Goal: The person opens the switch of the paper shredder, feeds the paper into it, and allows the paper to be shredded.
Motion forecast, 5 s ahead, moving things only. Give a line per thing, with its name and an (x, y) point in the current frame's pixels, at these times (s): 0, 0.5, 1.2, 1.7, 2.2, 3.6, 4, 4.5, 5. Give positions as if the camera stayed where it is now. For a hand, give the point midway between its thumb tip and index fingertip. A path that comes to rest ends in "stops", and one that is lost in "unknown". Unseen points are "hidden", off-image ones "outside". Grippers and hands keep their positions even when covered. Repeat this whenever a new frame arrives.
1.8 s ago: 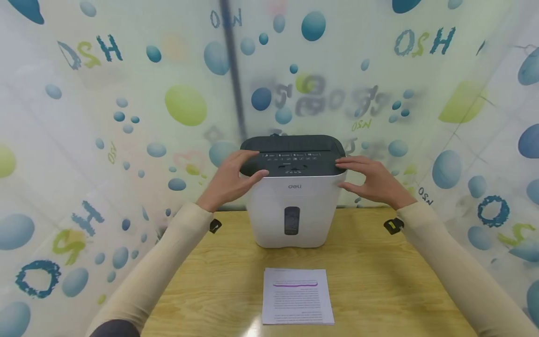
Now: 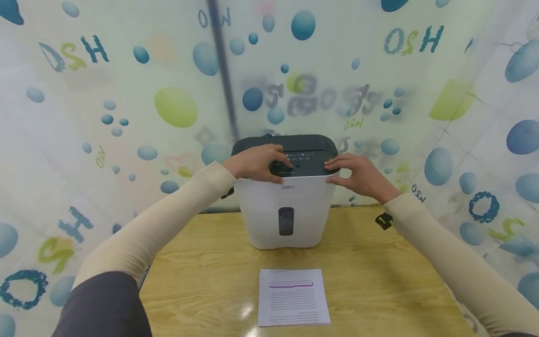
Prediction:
left hand: (283, 177) (282, 178) (281, 178) (284, 173) (283, 171) (231, 186) (226, 205) (233, 228) (247, 250)
right hand: (322, 176) (322, 176) (323, 176) (323, 176) (323, 175) (343, 183) (342, 200) (333, 223) (321, 246)

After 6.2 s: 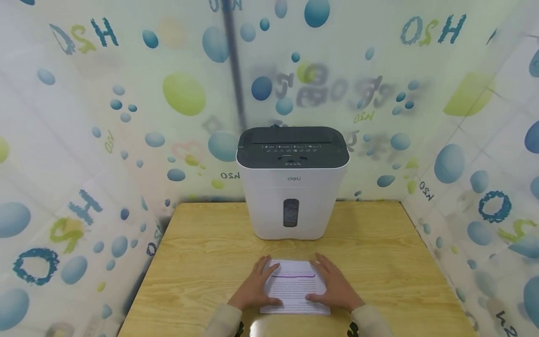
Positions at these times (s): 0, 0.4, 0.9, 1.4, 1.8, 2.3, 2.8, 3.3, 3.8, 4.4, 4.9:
printed sheet with a thin purple line: (294, 286) (293, 287) (293, 287) (294, 287) (293, 286) (294, 282) (293, 277) (294, 271) (295, 266) (295, 253) (295, 235)
left hand: (275, 284) (275, 292) (274, 296) (275, 293) (275, 290) (273, 292) (269, 283) (269, 270) (258, 260) (265, 241) (263, 224)
right hand: (304, 279) (303, 285) (303, 286) (304, 292) (302, 293) (304, 290) (309, 285) (314, 271) (318, 253) (321, 235) (321, 219)

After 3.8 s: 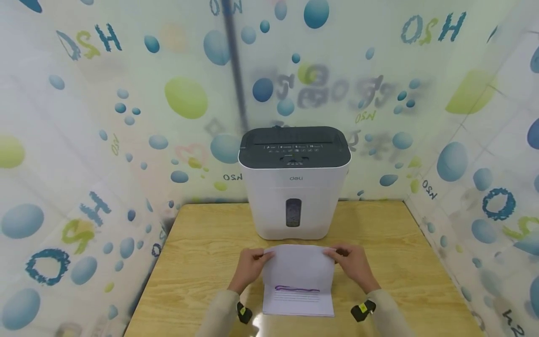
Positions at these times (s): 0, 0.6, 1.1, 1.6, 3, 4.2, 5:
printed sheet with a thin purple line: (298, 266) (298, 252) (297, 234) (299, 218) (301, 169) (298, 124) (295, 118)
left hand: (262, 260) (268, 241) (266, 224) (266, 206) (255, 161) (262, 110) (260, 111)
right hand: (321, 252) (324, 235) (324, 218) (327, 201) (334, 148) (331, 103) (324, 100)

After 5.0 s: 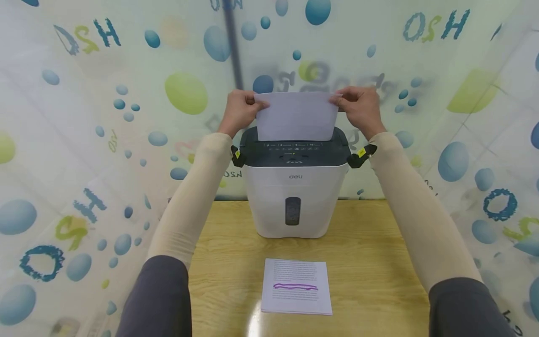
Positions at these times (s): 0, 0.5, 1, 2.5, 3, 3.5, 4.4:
printed sheet with a thin purple line: (296, 116) (294, 119) (294, 123) (294, 138) (294, 138) hidden hidden
left hand: (260, 108) (259, 110) (261, 116) (265, 118) (264, 112) (253, 122) (236, 167)
right hand: (325, 98) (323, 102) (322, 108) (317, 122) (318, 115) (330, 123) (353, 165)

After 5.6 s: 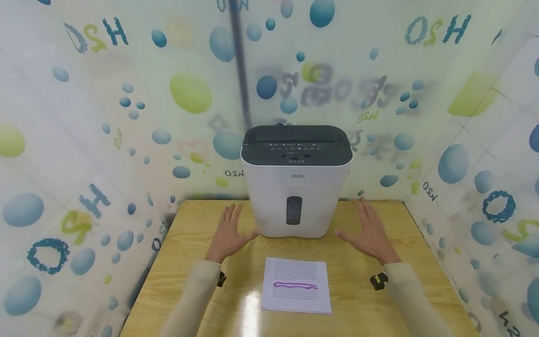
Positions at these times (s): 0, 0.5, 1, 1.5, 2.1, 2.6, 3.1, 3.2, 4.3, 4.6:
left hand: (246, 218) (254, 239) (266, 258) (276, 277) (276, 281) (277, 282) (276, 282) (276, 282) (267, 262) (266, 260)
right hand: (341, 216) (331, 236) (318, 259) (310, 275) (309, 280) (309, 280) (310, 271) (311, 271) (318, 267) (320, 265)

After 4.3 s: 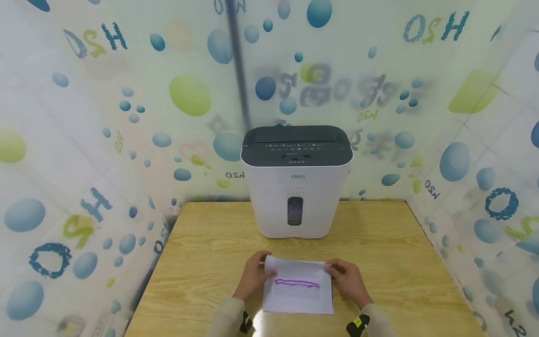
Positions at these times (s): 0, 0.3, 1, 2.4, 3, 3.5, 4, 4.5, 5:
printed sheet with a wavy purple loop: (298, 282) (298, 280) (299, 271) (301, 230) (302, 212) (303, 198) (302, 185) (303, 164) (302, 147)
left hand: (269, 263) (268, 262) (268, 255) (266, 217) (265, 198) (266, 183) (264, 167) (263, 146) (260, 129)
right hand: (321, 268) (322, 265) (324, 255) (328, 215) (331, 197) (336, 183) (336, 168) (339, 145) (337, 126)

